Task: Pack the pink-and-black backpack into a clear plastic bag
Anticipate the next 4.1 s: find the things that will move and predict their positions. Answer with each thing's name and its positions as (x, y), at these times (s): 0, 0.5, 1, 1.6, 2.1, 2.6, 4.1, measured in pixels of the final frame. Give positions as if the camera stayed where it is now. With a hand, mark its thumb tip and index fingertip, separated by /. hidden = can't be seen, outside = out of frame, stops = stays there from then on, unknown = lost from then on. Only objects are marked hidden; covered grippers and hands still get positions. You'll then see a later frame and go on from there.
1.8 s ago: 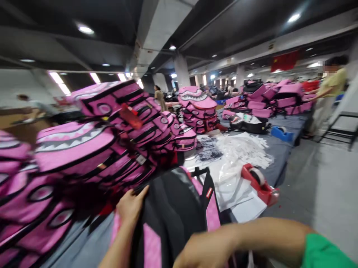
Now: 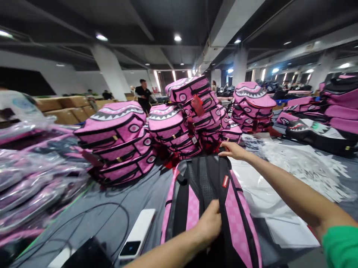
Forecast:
pink-and-black backpack: (208, 216) (207, 195) (200, 199) (211, 227) (206, 215) (203, 203) (205, 237)
left hand: (235, 209)/(232, 210) (191, 163)/(180, 161) (192, 179)/(187, 170) (194, 174)/(192, 175) (202, 176)/(189, 169) (208, 192)/(206, 195) (210, 229)/(207, 202)
right hand: (218, 155)/(221, 151) (207, 164)/(211, 155) (208, 177)/(206, 165) (209, 175)/(210, 171) (206, 169)/(208, 164) (200, 187)/(199, 180) (206, 196)/(207, 181)

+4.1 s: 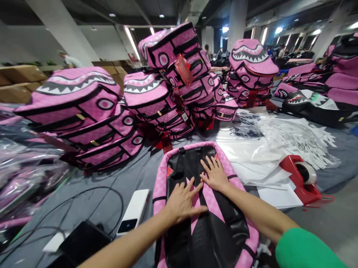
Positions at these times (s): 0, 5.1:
pink-and-black backpack: (202, 208) (206, 219)
left hand: (207, 202)/(203, 179) (132, 242)/(131, 224)
right hand: (201, 173)/(201, 158) (257, 194)/(249, 182)

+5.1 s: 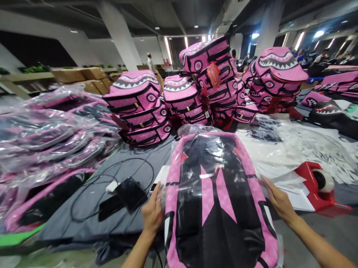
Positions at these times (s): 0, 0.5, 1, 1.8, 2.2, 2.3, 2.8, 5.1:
pink-and-black backpack: (215, 201) (212, 180) (209, 162) (211, 160) stops
clear plastic bag: (215, 197) (213, 185) (210, 171) (211, 175) (212, 173) (212, 173) (212, 173) hidden
black hang tag with barcode: hidden hidden (249, 211) (246, 213) (252, 218) (251, 215) (264, 224) hidden

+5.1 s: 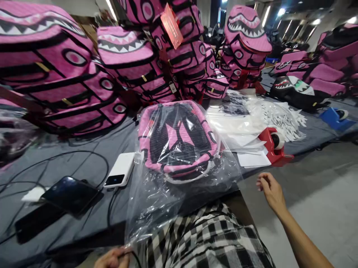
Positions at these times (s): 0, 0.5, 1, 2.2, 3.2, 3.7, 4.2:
clear plastic bag: hidden (188, 153) (183, 156) (183, 147) (183, 142) (176, 143) (175, 143)
right hand: (258, 176)/(256, 176) (236, 164)/(244, 168) (245, 166)/(245, 172) (242, 150)/(239, 154) (242, 151)/(244, 153) (288, 150)/(285, 156) (292, 157)/(295, 164)

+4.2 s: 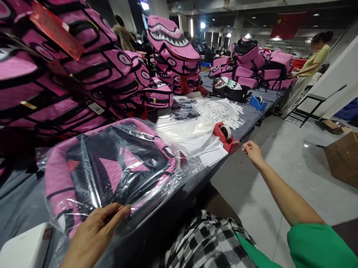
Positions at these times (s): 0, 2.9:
right hand: (239, 142)/(243, 146) (231, 144)/(236, 151)

